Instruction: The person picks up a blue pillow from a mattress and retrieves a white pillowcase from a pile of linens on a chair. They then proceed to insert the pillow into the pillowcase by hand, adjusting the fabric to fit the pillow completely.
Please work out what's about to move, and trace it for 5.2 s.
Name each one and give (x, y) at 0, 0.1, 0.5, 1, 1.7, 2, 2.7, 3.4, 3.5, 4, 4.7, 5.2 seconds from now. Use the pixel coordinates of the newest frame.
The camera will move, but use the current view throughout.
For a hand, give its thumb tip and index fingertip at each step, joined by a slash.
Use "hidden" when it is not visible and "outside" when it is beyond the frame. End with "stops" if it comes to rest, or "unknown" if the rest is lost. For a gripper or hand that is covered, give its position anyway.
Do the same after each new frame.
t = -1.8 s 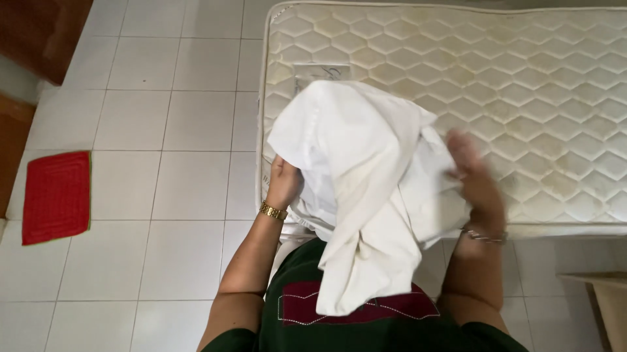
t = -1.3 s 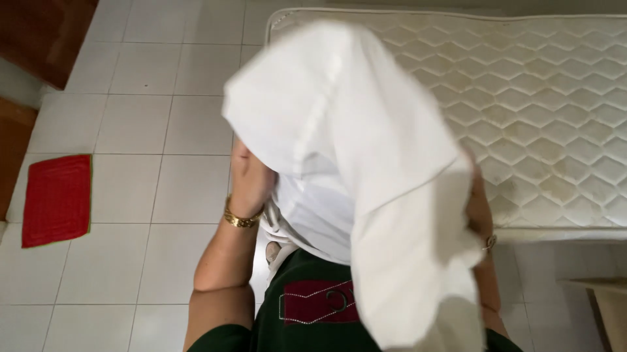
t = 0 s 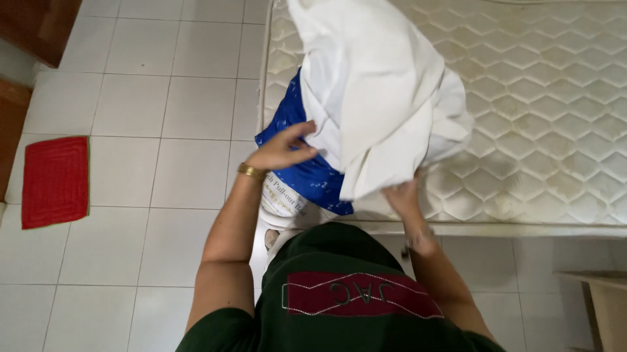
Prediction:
white pillowcase: (382, 98) (380, 84) (372, 70) (336, 104) (320, 108) (281, 84) (281, 159) (288, 178) (289, 179) (319, 183) (306, 194) (278, 186)
blue pillow with Z pattern: (304, 164) (310, 161) (334, 177) (334, 194) (327, 200) (358, 166) (382, 187) (392, 178) (393, 175) (402, 208) (401, 179) (366, 184)
left hand: (314, 153)/(315, 126) (329, 152)/(324, 119) (304, 124)/(277, 78) (315, 183)/(320, 173) (276, 188)/(278, 175) (265, 187)/(264, 179) (312, 181)/(289, 168) (345, 190)/(339, 194) (349, 190)/(338, 197) (289, 194)/(286, 188) (304, 224)/(299, 227) (305, 207)/(302, 201)
right hand: (378, 178)/(403, 155) (387, 149)/(395, 134) (408, 133)/(417, 100) (368, 123)/(371, 91) (357, 170)/(374, 151) (395, 121)/(403, 116) (335, 203)/(344, 168) (350, 190)/(348, 163) (340, 174)/(339, 145) (365, 147)/(360, 143) (353, 201)/(356, 196) (380, 190)/(390, 142)

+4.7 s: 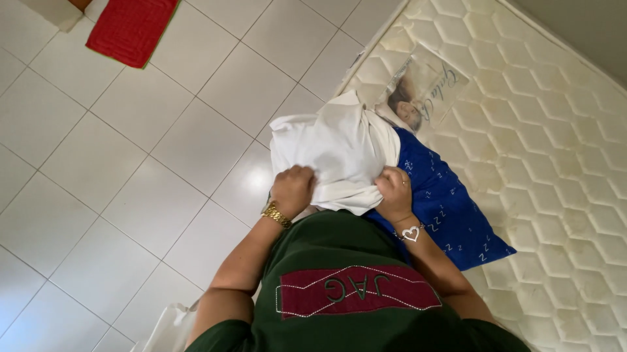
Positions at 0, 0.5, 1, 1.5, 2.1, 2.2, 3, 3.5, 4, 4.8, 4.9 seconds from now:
white pillowcase: (335, 154) (316, 133) (286, 104) (59, 151) outside outside outside outside outside outside outside
blue pillow with Z pattern: (426, 196) (391, 181) (373, 201) (239, 188) (68, 306) (65, 315) outside outside outside outside outside
left hand: (317, 179)/(311, 178) (327, 166)/(327, 159) (368, 156)/(376, 133) (213, 211)/(157, 198) (68, 325)/(52, 323) (71, 334)/(56, 330) outside outside outside outside outside
right hand: (371, 187)/(377, 184) (399, 195)/(438, 159) (383, 131)/(378, 117) (267, 217)/(263, 207) (83, 244)/(46, 222) (45, 263)/outside outside outside outside outside outside

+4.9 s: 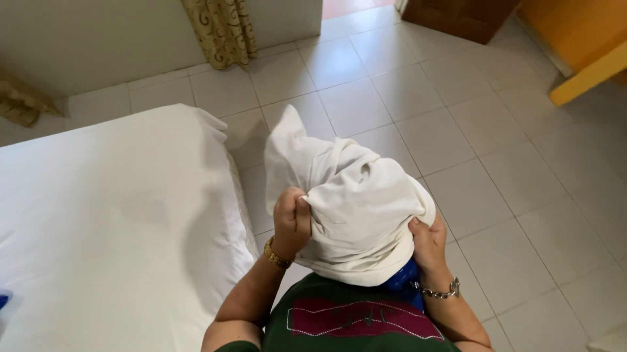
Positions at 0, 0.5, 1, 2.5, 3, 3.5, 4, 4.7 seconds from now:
white pillowcase: (353, 205) (240, 175) (144, 226) (132, 225) (152, 217) (143, 202) (192, 188) (152, 155)
blue pillow with Z pattern: (403, 283) (303, 296) (190, 311) hidden (146, 312) (156, 300) (164, 289) (183, 239)
left hand: (304, 197)/(307, 200) (196, 215)/(198, 213) (112, 244)/(113, 246) (170, 264)/(160, 265) (110, 268)/(88, 269) outside (120, 240)/(103, 229) (170, 227)/(156, 216)
right hand: (414, 218)/(409, 200) (335, 164)/(321, 153) (224, 203)/(217, 171) (153, 136)/(149, 142) (197, 163)/(186, 157) (229, 216)/(218, 211) (270, 183)/(267, 171) (227, 178)/(225, 154)

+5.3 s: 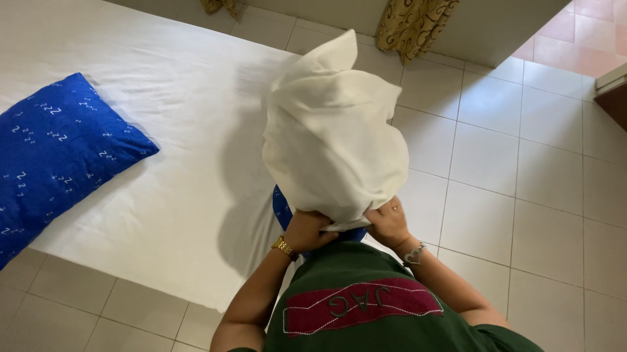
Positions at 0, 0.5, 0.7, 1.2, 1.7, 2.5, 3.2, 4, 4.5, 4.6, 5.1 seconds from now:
white pillowcase: (335, 137) (343, 131) (338, 137) (333, 141) (332, 152) (339, 165) (337, 172) (323, 167) (316, 157) stops
blue pillow with Z pattern: (338, 235) (328, 229) (322, 234) (331, 237) (277, 210) (306, 240) (300, 259) (297, 245) (320, 242) (315, 244) (306, 243)
left hand: (336, 238)/(335, 226) (335, 192)/(332, 174) (324, 167)/(324, 154) (304, 195)/(307, 182) (313, 240)/(317, 226) (274, 207)/(271, 213) (303, 148)/(295, 154) (278, 202)/(272, 200) (304, 177)/(299, 171) (296, 173)/(291, 170) (288, 177)/(276, 165)
right hand: (362, 214)/(363, 207) (366, 207)/(362, 195) (352, 214)/(345, 206) (383, 200)/(380, 202) (362, 168)/(361, 146) (370, 174)/(370, 148) (356, 195)/(350, 166) (377, 165)/(370, 164) (373, 185)/(381, 171) (368, 187)/(373, 182) (373, 188)/(377, 174)

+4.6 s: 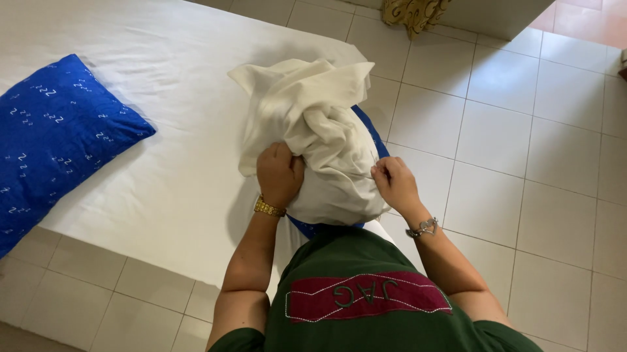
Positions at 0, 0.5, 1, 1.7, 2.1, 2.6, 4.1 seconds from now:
white pillowcase: (318, 137) (318, 140) (339, 145) outside outside outside outside
blue pillow with Z pattern: (318, 228) (309, 227) (334, 230) (518, 139) (576, 97) (595, 72) (617, 189)
left hand: (298, 155)/(293, 152) (289, 159)/(277, 146) (338, 212)/(307, 173) (438, 26)/outside outside outside outside
right hand: (374, 169)/(379, 164) (380, 170)/(384, 156) (370, 207)/(389, 171) outside outside outside outside

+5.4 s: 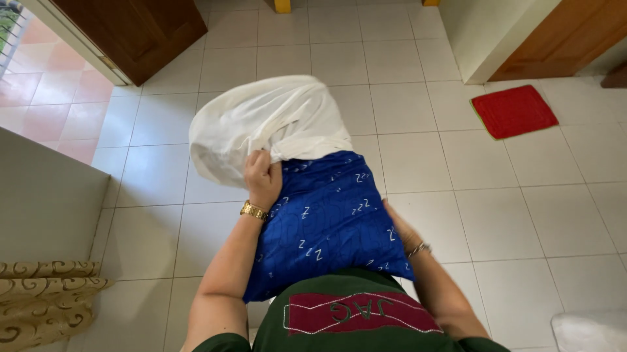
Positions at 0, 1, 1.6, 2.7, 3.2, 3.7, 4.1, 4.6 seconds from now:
white pillowcase: (269, 125) (353, 121) (346, 120) (351, 138) (378, 145) (387, 143) (412, 152) (431, 180)
blue pillow with Z pattern: (323, 205) (372, 248) (347, 250) (350, 259) (363, 256) (371, 262) (388, 285) (429, 310)
left hand: (274, 159)/(271, 163) (371, 219)/(364, 214) (307, 143)/(309, 130) (331, 183)/(330, 180) (346, 137)/(352, 136) (378, 204)/(365, 202) (356, 268)/(342, 261) (382, 315)/(373, 298)
right hand: (384, 202)/(372, 200) (440, 111)/(437, 105) (409, 205)/(406, 200) (442, 206)/(429, 199) (442, 222)/(438, 219) (481, 108)/(475, 106) (556, 227)/(544, 219) (523, 212)/(559, 182)

